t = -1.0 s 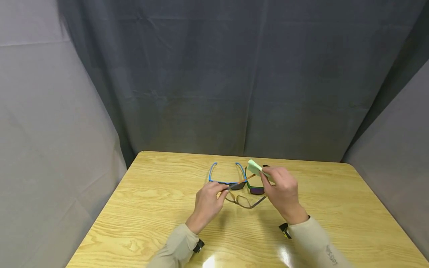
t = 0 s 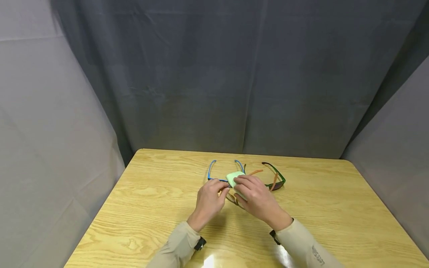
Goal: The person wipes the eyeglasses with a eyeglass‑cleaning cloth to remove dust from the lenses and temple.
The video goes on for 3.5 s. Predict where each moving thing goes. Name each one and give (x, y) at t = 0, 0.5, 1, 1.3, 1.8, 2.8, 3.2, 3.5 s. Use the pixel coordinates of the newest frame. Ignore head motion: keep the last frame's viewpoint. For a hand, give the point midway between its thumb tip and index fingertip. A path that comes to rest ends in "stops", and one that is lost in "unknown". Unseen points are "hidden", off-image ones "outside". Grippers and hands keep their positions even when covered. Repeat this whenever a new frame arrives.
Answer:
thin-framed clear eyeglasses with orange temples: (235, 199) (237, 202) (237, 208) (236, 210) (234, 211) (232, 209) stops
light green cleaning cloth: (235, 179) (235, 178) (236, 185) (235, 189) (235, 187) (246, 186) (249, 185) (250, 185)
right hand: (240, 191) (241, 188) (242, 189) (242, 190) (244, 188) (252, 183) (254, 182) (256, 182)

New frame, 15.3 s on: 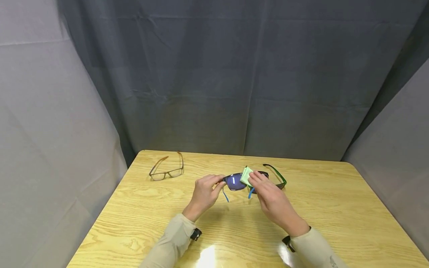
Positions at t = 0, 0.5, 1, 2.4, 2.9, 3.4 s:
light green cleaning cloth: (247, 176) (242, 179) (241, 179) (239, 188) (264, 189) hidden
blue and black sunglasses: (243, 180) (245, 181) (248, 180) (245, 177) (238, 172) hidden
left hand: (233, 179) (234, 180) (237, 181) (231, 177) (224, 174) unknown
right hand: (257, 183) (253, 186) (252, 186) (253, 194) (272, 184) unknown

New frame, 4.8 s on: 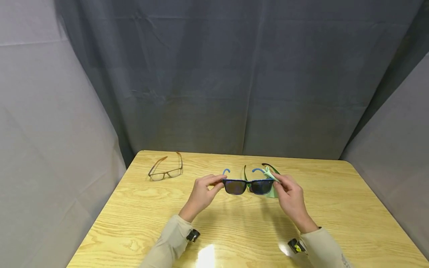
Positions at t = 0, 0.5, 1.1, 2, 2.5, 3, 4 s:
right hand: (278, 176) (278, 179) (278, 180) (273, 184) (277, 179) (277, 178) (273, 183)

